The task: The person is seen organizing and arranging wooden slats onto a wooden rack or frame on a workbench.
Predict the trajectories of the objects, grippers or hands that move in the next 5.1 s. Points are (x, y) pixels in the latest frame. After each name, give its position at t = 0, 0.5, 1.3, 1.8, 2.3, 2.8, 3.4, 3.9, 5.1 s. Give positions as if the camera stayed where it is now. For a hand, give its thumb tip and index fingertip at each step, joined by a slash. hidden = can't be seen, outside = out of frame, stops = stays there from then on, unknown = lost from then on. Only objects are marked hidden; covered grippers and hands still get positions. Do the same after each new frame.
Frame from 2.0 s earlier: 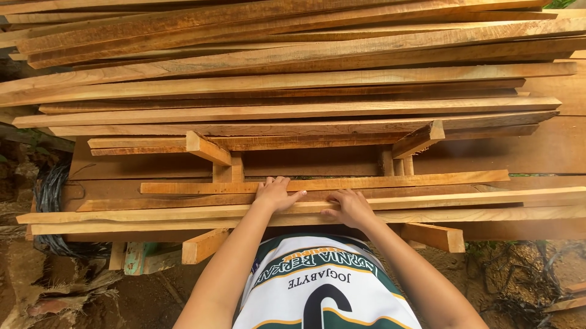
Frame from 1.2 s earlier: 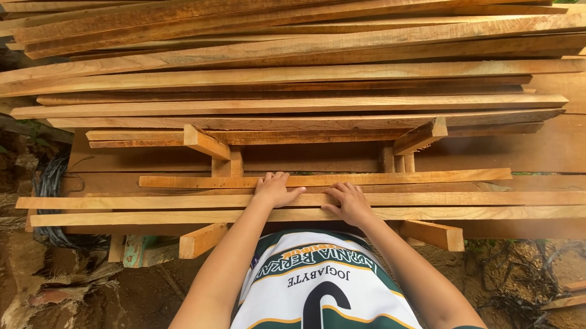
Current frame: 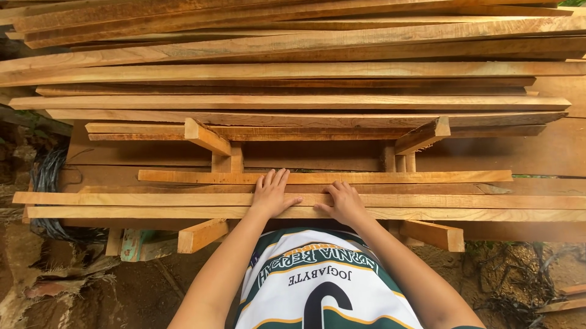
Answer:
pale wooden slat: (298, 102) (298, 102) (298, 102) (298, 102) (298, 102) (301, 109) (307, 155) (303, 185) (300, 191)
left hand: (301, 198)/(287, 173) (303, 207)/(287, 179) (304, 209)/(285, 171) (295, 221)/(287, 193) (295, 168)/(288, 157) (261, 117)/(253, 102) (262, 164)/(258, 142) (274, 193)/(268, 178) (274, 202)/(268, 187)
right hand: (317, 206)/(325, 193) (316, 206)/(322, 195) (314, 192)/(326, 172) (310, 183)/(328, 176) (318, 148)/(325, 137) (338, 120)/(340, 101) (361, 168)/(361, 146) (343, 192)/(345, 180) (332, 194)/(340, 186)

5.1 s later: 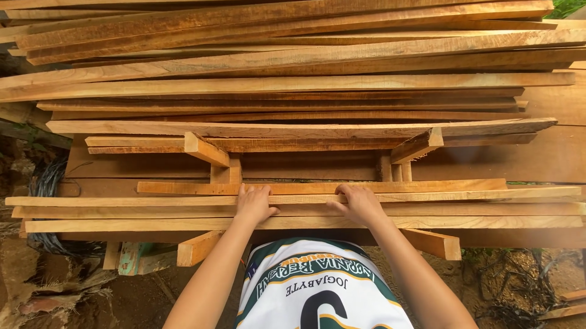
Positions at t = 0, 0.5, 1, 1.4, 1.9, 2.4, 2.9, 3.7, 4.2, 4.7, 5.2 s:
left hand: (274, 211)/(268, 196) (277, 212)/(271, 191) (275, 212)/(271, 189) (278, 212)/(273, 190) (280, 213)/(274, 190) (275, 232)/(277, 194) (274, 229)/(275, 200) (282, 202)/(278, 189) (293, 200)/(288, 189) (289, 203)/(283, 184) (283, 199)/(282, 185)
right hand: (332, 203)/(339, 194) (331, 202)/(335, 190) (330, 201)/(336, 190) (327, 200)/(335, 190) (329, 196)/(336, 191) (314, 186)/(325, 184) (310, 185)/(326, 186) (310, 182)/(324, 184) (310, 182)/(321, 183) (306, 200)/(310, 190) (308, 198)/(309, 188)

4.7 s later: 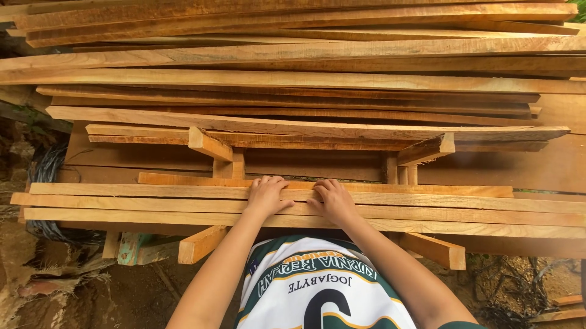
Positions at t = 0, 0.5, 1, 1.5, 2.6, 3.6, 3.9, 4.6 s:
bowed rough-edged wooden slat: (309, 128) (309, 128) (309, 128) (309, 128) (309, 128) (317, 128) (323, 117) (328, 127)
left hand: (293, 203)/(287, 184) (286, 199)/(286, 185) (289, 194)/(287, 184) (285, 198)/(284, 183) (294, 197)/(285, 185) (272, 137)/(273, 122) (274, 126)/(275, 110) (271, 136)/(275, 116)
right hand: (310, 202)/(314, 191) (313, 199)/(314, 189) (316, 195)/(319, 184) (317, 198)/(319, 185) (313, 195)/(320, 184) (349, 140)/(350, 125) (350, 134)/(355, 107) (355, 143)/(363, 118)

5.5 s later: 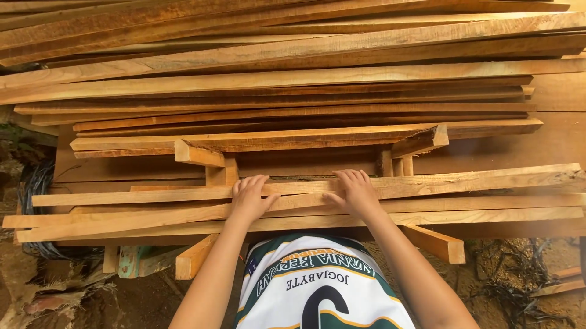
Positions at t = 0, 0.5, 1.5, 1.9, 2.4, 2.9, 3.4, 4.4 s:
pale wooden slat: (304, 187) (306, 186) (306, 170) stops
left hand: (276, 195)/(268, 178) (273, 194)/(275, 183) (292, 205)/(291, 189) (291, 205)/(287, 192) (296, 208)/(287, 188) (294, 208)/(285, 185) (295, 212)/(286, 187) (293, 208)/(283, 191)
right hand: (327, 195)/(334, 173) (323, 190)/(325, 179) (320, 201)/(322, 186) (320, 199)/(323, 189) (317, 200)/(320, 186) (317, 202)/(324, 191) (314, 204)/(316, 189) (312, 201)/(316, 190)

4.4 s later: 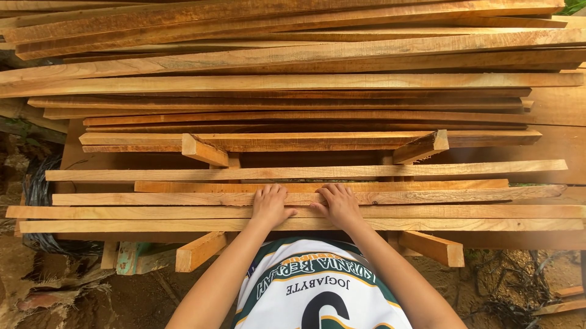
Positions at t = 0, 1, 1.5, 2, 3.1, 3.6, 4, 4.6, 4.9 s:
bowed rough-edged wooden slat: (310, 198) (308, 201) (306, 218) (306, 225) stops
left hand: (295, 211)/(285, 194) (292, 213)/(285, 194) (284, 226)/(281, 207) (280, 235)/(279, 218) (281, 234)/(280, 217) (281, 234)/(279, 217) (281, 234)/(279, 217) (287, 219)/(281, 212) (285, 165)/(277, 155)
right hand: (314, 205)/(318, 194) (313, 208)/(318, 195) (317, 225)/(320, 217) (318, 233)/(317, 218) (304, 228)/(317, 206) (302, 226)/(314, 204) (304, 226)/(314, 205) (315, 181)/(321, 164) (323, 153)/(333, 133)

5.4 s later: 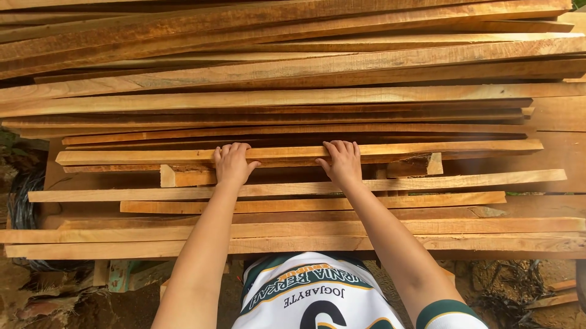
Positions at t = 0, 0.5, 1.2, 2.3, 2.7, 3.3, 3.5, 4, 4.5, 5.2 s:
shorter golden wooden slat: (299, 152) (292, 153) (292, 178) (295, 213) (299, 214) (294, 209) (295, 211) (293, 212) (297, 210) (302, 211)
left hand: (255, 162)/(247, 148) (253, 163)/(248, 150) (243, 187)/(237, 167) (258, 226)/(250, 206) (261, 229)/(251, 206) (262, 226)/(253, 203) (261, 227)/(253, 202) (259, 227)/(255, 205) stops
right hand: (319, 161)/(325, 144) (323, 162)/(327, 147) (340, 182)/(348, 171) (316, 217)/(320, 207) (312, 221)/(319, 206) (309, 219)/(314, 205) (307, 218)/(312, 205) (310, 218)/(313, 205) (307, 218)/(315, 204) (313, 221)/(317, 206)

